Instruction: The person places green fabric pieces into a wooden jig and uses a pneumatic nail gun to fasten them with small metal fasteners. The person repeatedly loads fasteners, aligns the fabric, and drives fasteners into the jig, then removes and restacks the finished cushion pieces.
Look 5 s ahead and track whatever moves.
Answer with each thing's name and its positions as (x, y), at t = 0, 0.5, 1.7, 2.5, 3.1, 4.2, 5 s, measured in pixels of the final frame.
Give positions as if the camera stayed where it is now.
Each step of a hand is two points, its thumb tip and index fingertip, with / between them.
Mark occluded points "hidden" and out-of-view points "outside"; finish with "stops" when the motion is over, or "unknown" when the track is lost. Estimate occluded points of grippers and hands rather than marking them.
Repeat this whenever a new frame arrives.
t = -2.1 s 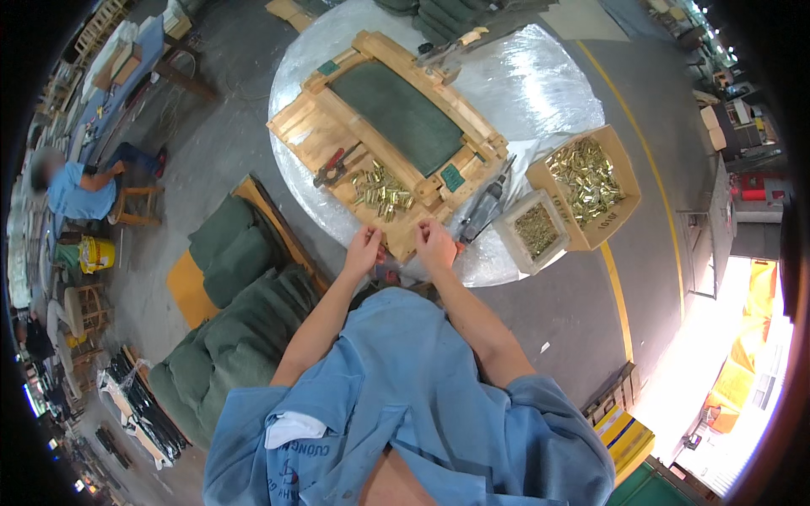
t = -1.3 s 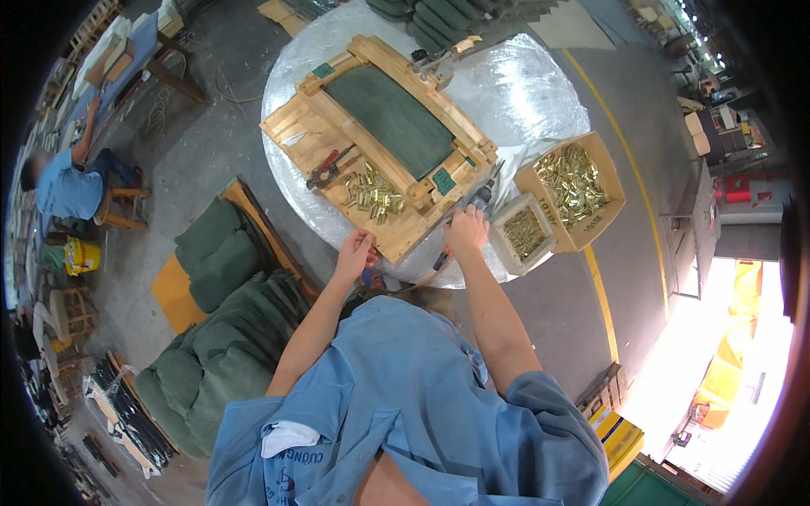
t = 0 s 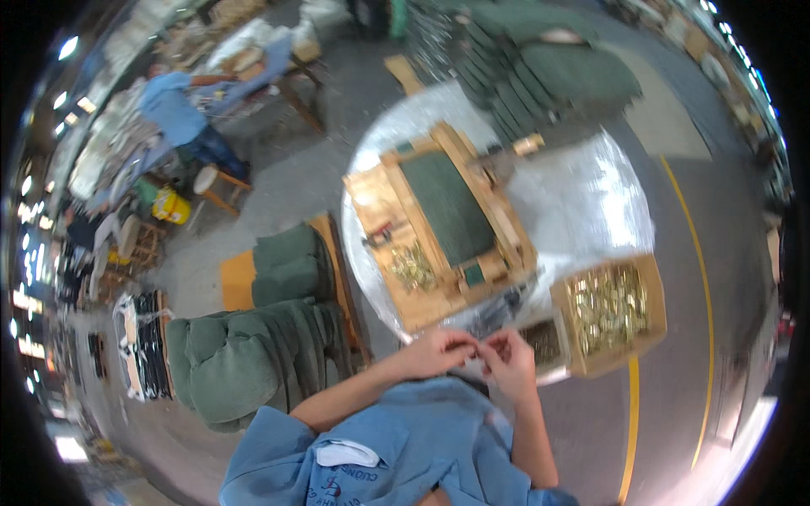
small brass metal bracket: (478, 352) (500, 367) (489, 352) (519, 349) (520, 355) (524, 356) (528, 361)
left hand: (472, 354)/(477, 352) (495, 368)/(495, 369) (481, 357)/(480, 362) (515, 352)/(511, 354) (513, 355)/(508, 360) (515, 358)/(513, 362) (527, 357)/(530, 352)
right hand: (480, 345)/(486, 346) (503, 358)/(505, 364) (592, 349)/(592, 346) (525, 353)/(529, 340) (530, 358)/(533, 345) (582, 344)/(571, 317) (559, 326)/(522, 317)

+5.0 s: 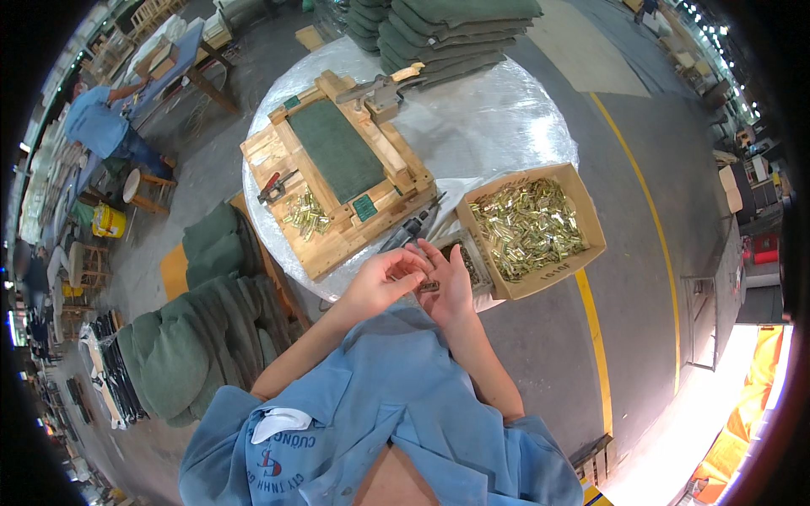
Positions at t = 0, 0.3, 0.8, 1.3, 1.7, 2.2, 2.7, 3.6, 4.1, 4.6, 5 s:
small brass metal bracket: (429, 286) (416, 279) (393, 266) (390, 275) (390, 268) (386, 245) (400, 247) (403, 259) (398, 259) (393, 260) (400, 273)
left hand: (420, 279)/(425, 273) (424, 286)/(425, 273) (414, 271)/(416, 257) (412, 280)/(412, 265) (409, 272)/(411, 260) (373, 243)/(385, 240) (387, 242)/(392, 245) (397, 254)/(399, 265) (350, 241)/(357, 245) (393, 269)/(396, 252) (399, 279)/(403, 263)
right hand: (460, 244)/(418, 241) (466, 238)/(424, 227) (425, 257)/(408, 263) (412, 269)/(408, 272) (412, 265)/(403, 267) (410, 255)/(395, 258) (414, 259)/(417, 248) (410, 270)/(414, 266) (424, 270)/(428, 268) (418, 264)/(413, 248) (406, 276)/(405, 254)

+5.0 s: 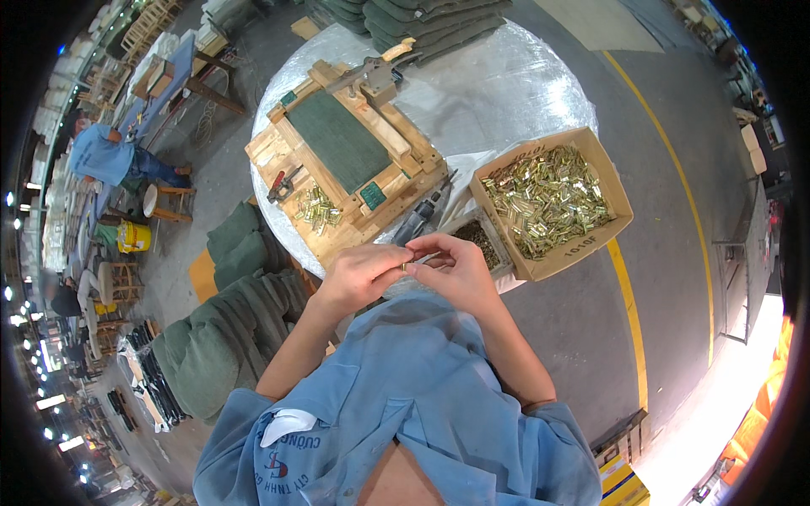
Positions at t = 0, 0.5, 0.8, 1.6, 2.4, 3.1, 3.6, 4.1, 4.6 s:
small brass metal bracket: (405, 266) hidden hidden (397, 253) (351, 271) (326, 243) (342, 241) (347, 240) (352, 238)
left hand: (405, 272)/(407, 255) (395, 271)/(401, 262) (415, 300)/(407, 292) (400, 261)/(401, 248) (350, 277)/(352, 270) (319, 246)/(329, 242) (337, 247)/(339, 244) (338, 245)/(342, 237) (321, 250)/(321, 245)
right hand: (411, 269)/(410, 245) (411, 272)/(415, 251) (446, 264)/(462, 270) (491, 278)/(495, 270) (503, 261)/(505, 256) (479, 252)/(489, 251) (356, 248)/(361, 240) (373, 271)/(381, 260) (360, 262)/(366, 249)

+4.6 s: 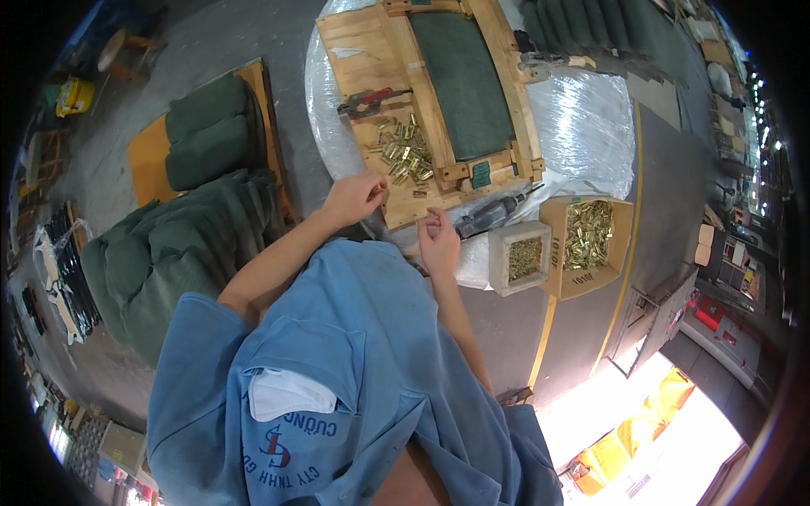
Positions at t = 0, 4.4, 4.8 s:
left hand: (383, 195)/(382, 187) (724, 382)/(718, 375) (614, 251)/(614, 260)
right hand: (423, 224)/(430, 211) (594, 185)/(596, 179) (594, 184)/(596, 180)

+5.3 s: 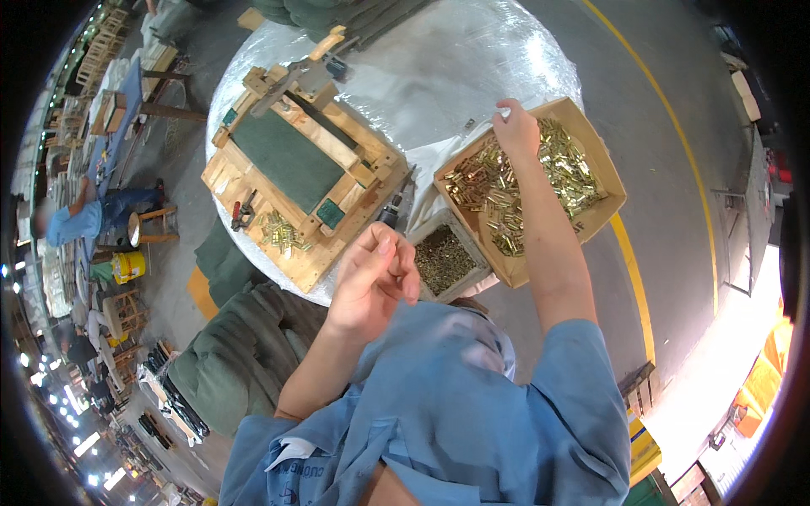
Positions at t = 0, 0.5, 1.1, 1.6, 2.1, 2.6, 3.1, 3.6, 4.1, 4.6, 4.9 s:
left hand: (383, 241)/(394, 252) (347, 287)/(353, 285) (354, 277)/(298, 265) unknown
right hand: (496, 115)/(500, 106) (500, 182)/(525, 157) (484, 194)/(513, 160) (505, 159)/(526, 144) (531, 128)/(555, 124) (480, 119)/(501, 110) (540, 97)/(556, 96) (612, 93)/(620, 97) (617, 90)/(613, 98) (531, 134)/(547, 128) (490, 184)/(508, 175)

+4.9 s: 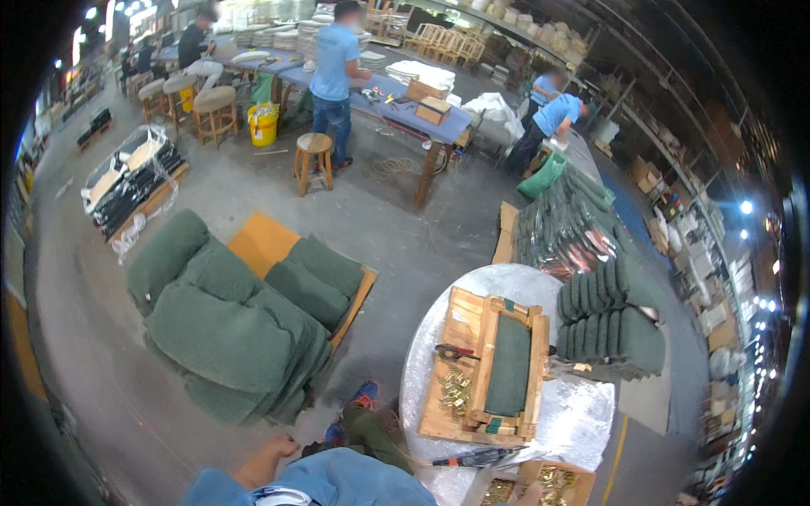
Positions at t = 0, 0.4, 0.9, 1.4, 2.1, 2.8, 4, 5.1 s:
left hand: (302, 447)/(294, 444) (296, 419)/(293, 416) (316, 345)/(311, 351) (332, 331)/(323, 334) (380, 318)/(371, 322) (399, 311)/(391, 313) (401, 327)/(399, 326) (391, 309)/(386, 308)
right hand: (534, 481)/(543, 485) (534, 484)/(545, 490) (538, 477)/(550, 487) (531, 497)/outside (532, 499)/outside outside (500, 485)/(504, 494) (456, 449)/(464, 471)

